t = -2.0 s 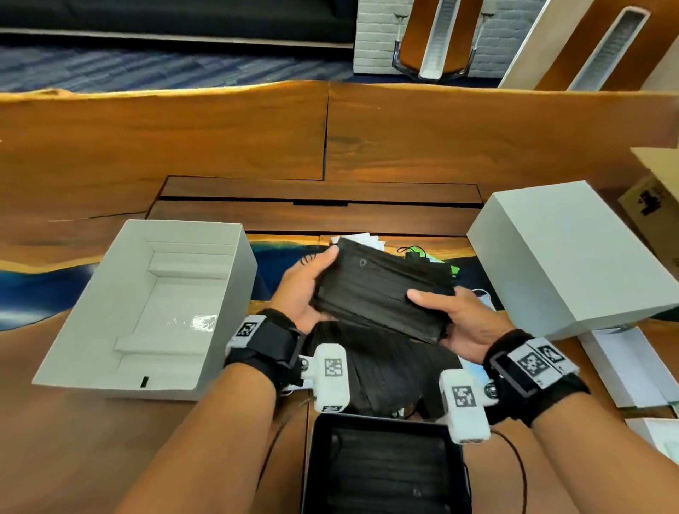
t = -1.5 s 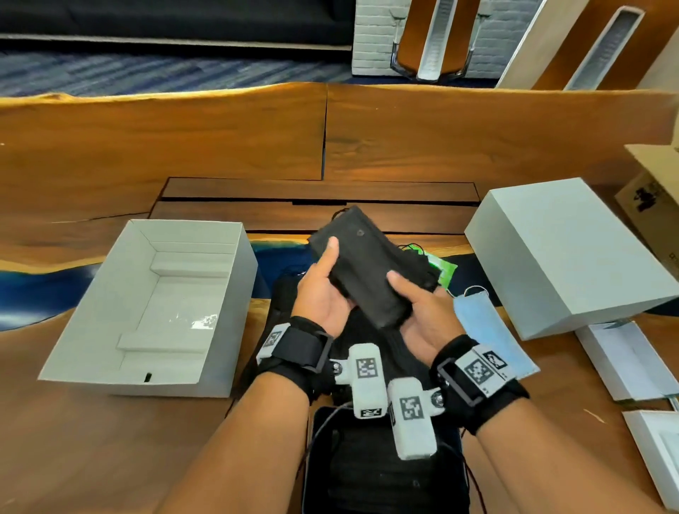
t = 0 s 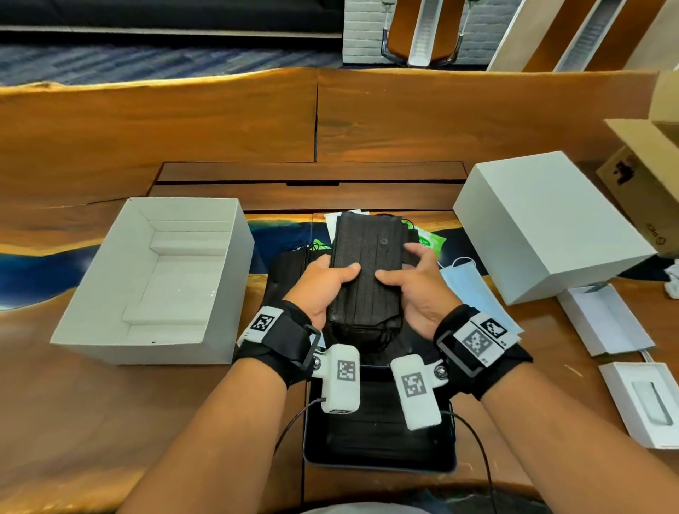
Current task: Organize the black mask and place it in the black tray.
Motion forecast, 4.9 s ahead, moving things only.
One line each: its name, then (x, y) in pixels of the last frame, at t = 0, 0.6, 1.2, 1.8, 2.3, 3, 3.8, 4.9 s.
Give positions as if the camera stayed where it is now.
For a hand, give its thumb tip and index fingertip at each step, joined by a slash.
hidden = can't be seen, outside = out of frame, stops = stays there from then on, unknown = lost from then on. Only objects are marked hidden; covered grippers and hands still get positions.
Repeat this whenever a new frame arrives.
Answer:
stack of black masks: (367, 273) (387, 308) (378, 419) stops
stack of black masks: (372, 322) (372, 322) (372, 322) (372, 322) (372, 322) (373, 309) (354, 289) (330, 248)
left hand: (360, 267)/(357, 261) (366, 307)/(359, 290) (347, 417)/(342, 404) (342, 387)/(336, 367) (355, 326)/(336, 338) (354, 299)/(333, 273) (333, 281)/(335, 274) (307, 236)/(308, 233)
right hand: (376, 275)/(400, 247) (388, 310)/(382, 289) (395, 404)/(395, 388) (402, 389)/(389, 391) (395, 330)/(402, 327) (407, 304)/(418, 281) (438, 227)/(435, 229) (401, 236)/(405, 236)

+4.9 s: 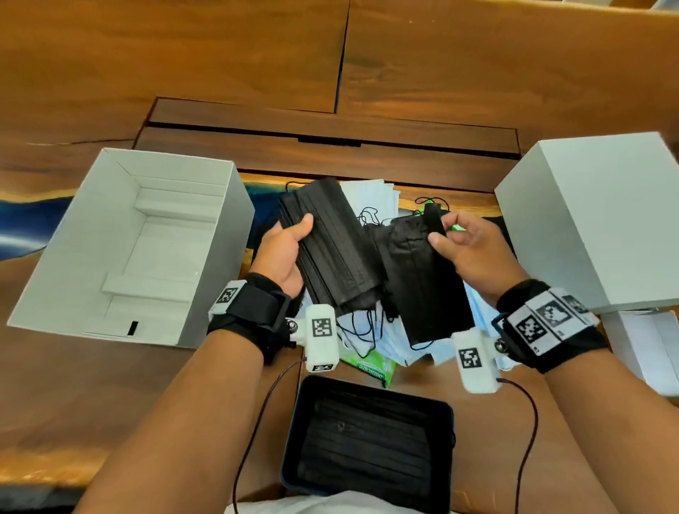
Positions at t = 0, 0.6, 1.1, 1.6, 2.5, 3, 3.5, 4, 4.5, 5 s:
stack of black masks: (337, 246) (364, 271) (370, 267) (363, 221) (374, 287) (369, 299) (378, 381) (366, 418) (377, 435) (379, 458)
left hand: (312, 221)/(314, 215) (357, 251)/(359, 235) (369, 238)/(374, 240) (337, 200)/(340, 183) (351, 267)/(345, 257) (329, 276)/(326, 236) (345, 382)/(346, 341) (333, 423)/(330, 389) (357, 445)/(352, 419) (374, 429)/(362, 411)
right hand: (429, 237)/(434, 238) (370, 223)/(387, 229) (370, 236)/(377, 242) (394, 225)/(394, 217) (393, 291)/(394, 266) (399, 312)/(406, 261) (404, 376)/(419, 347) (393, 436)/(411, 428) (402, 429)/(411, 399) (381, 450)/(393, 431)

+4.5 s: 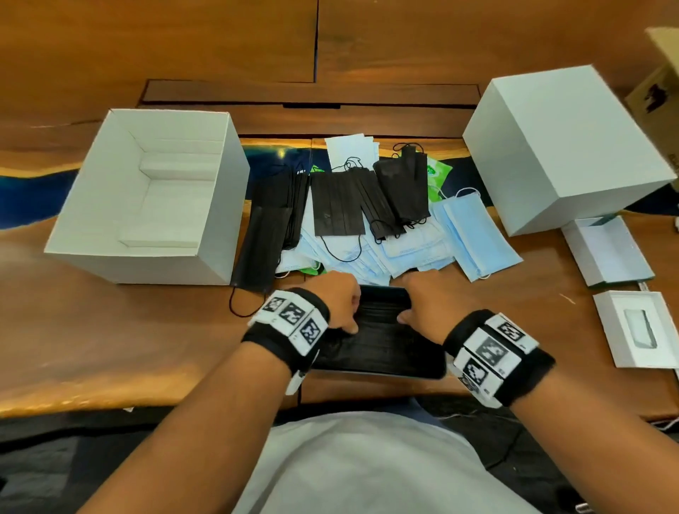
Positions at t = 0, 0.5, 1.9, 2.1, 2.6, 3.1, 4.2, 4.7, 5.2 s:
stack of black masks: (377, 334) (380, 352) (373, 340) stops
stack of black masks: (403, 187) (403, 187) (377, 204) (386, 193) (382, 198) (331, 207) (345, 192) (337, 215) (341, 187)
left hand: (359, 326)/(354, 311) (373, 314)/(362, 303) (368, 154)/(363, 172) (351, 120)/(375, 152) (358, 162)/(379, 170) (332, 182)/(335, 179) (338, 149)/(332, 184) (325, 189)/(330, 186) (318, 161)/(342, 172)
right hand: (397, 312)/(403, 290) (380, 323)/(389, 313) (397, 190)/(393, 181) (391, 162)/(382, 159) (404, 158)/(399, 186) (390, 192)/(403, 191) (327, 201)/(333, 203) (383, 201)/(402, 196) (328, 209)/(333, 202)

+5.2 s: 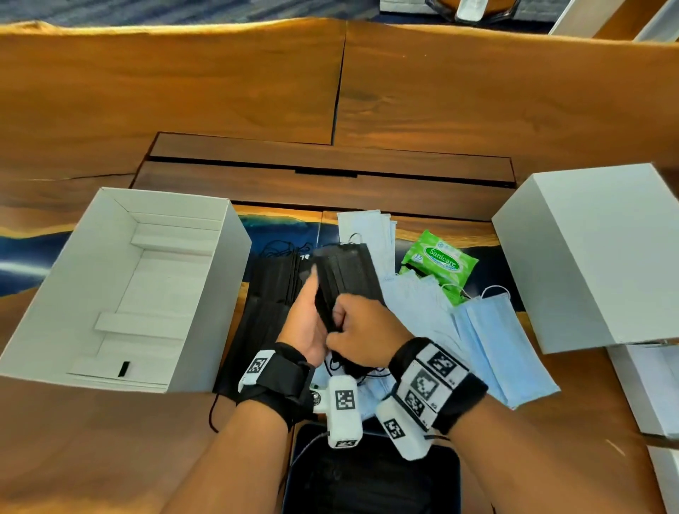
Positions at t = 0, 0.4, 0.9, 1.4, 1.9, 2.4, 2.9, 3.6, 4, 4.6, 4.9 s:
stack of black masks: (348, 291) (349, 297) (346, 292) (383, 320) (368, 386) (374, 487) (367, 484) (375, 482) stops
stack of black masks: (272, 294) (272, 294) (272, 294) (272, 294) (272, 294) (272, 294) (272, 294) (272, 294) (281, 283) (269, 273) (266, 273)
left hand: (322, 269)/(349, 279) (344, 275)/(358, 277) (320, 244)/(324, 251) (307, 269)/(334, 288) (325, 379)/(328, 343) (322, 486)/(323, 467) (324, 449)/(326, 437) (315, 342)/(313, 341) (312, 309)/(271, 285) (262, 299)/(259, 292) (246, 286)/(254, 276)
right hand: (328, 335)/(335, 325) (360, 296)/(374, 290) (377, 310)/(384, 291) (405, 321)/(403, 304) (403, 392)/(407, 351) (410, 495)/(417, 472) (410, 484)/(426, 457) (363, 343)/(379, 345) (341, 306)/(369, 290) (350, 297)/(359, 295) (357, 284)/(349, 258)

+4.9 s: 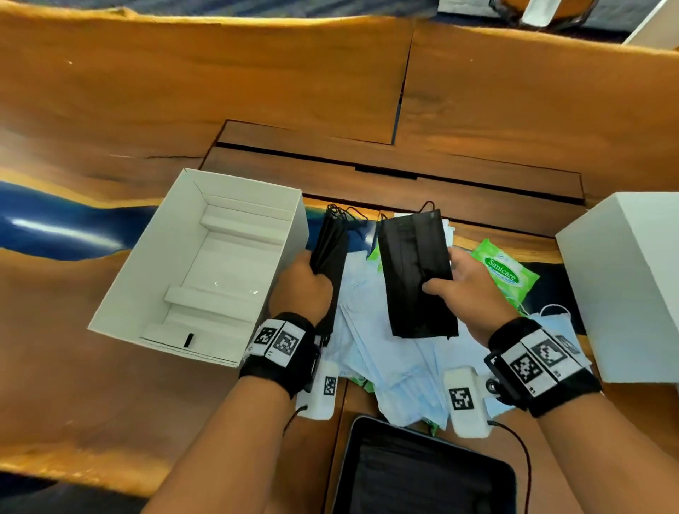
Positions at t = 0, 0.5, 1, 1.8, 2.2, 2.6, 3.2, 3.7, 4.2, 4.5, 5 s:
stack of black masks: (329, 265) (381, 272) (407, 298) (407, 299) (422, 270) (478, 228) (419, 291) (418, 297) (425, 330) (448, 386) (432, 495)
left hand: (314, 276)/(320, 266) (361, 291)/(377, 264) (400, 302)/(414, 283) (372, 253)/(411, 280) (399, 318)/(407, 285) (390, 312)/(397, 279) (366, 236)/(398, 251) (415, 259)/(416, 253) (417, 296)/(413, 282) (390, 377)/(374, 342) (371, 503)/(358, 484)
right hand: (426, 287)/(420, 259) (414, 266)/(400, 260) (406, 267)/(409, 264) (412, 281)/(416, 283) (435, 266)/(440, 257) (490, 229)/(489, 218) (433, 279)/(429, 264) (425, 292)/(413, 285) (436, 350)/(434, 324) (485, 404)/(489, 375) (486, 494)/(474, 471)

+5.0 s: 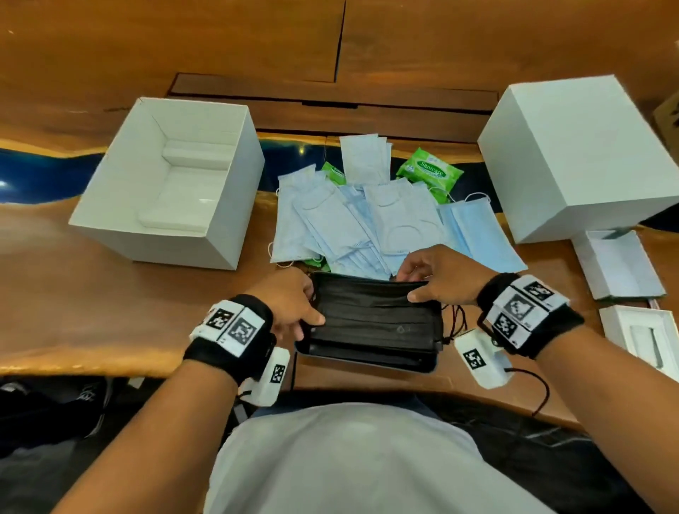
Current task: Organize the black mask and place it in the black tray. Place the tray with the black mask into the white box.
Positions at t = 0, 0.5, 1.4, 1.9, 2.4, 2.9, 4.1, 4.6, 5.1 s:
stack of black masks: (373, 316) (378, 325) (365, 325) (356, 262) (303, 167) (216, 119) (205, 188) (210, 194) (201, 188)
black tray: (369, 323) (369, 323) (367, 327) (363, 268) (321, 183) (240, 135) (224, 197) (227, 203) (217, 199)
left hand: (323, 319)/(311, 307) (349, 322)/(343, 291) (309, 272)/(314, 273) (240, 204)/(225, 181) (227, 222)/(226, 201) (242, 240)/(234, 193) (241, 236)/(237, 190) (240, 239)/(234, 188) (244, 243)/(244, 191)
right hand: (410, 300)/(400, 286) (395, 310)/(402, 291) (381, 284)/(386, 289) (376, 218)/(384, 227) (319, 130)/(322, 134) (246, 82)/(243, 88) (231, 149)/(219, 157) (233, 161)/(224, 159) (241, 153)/(221, 154)

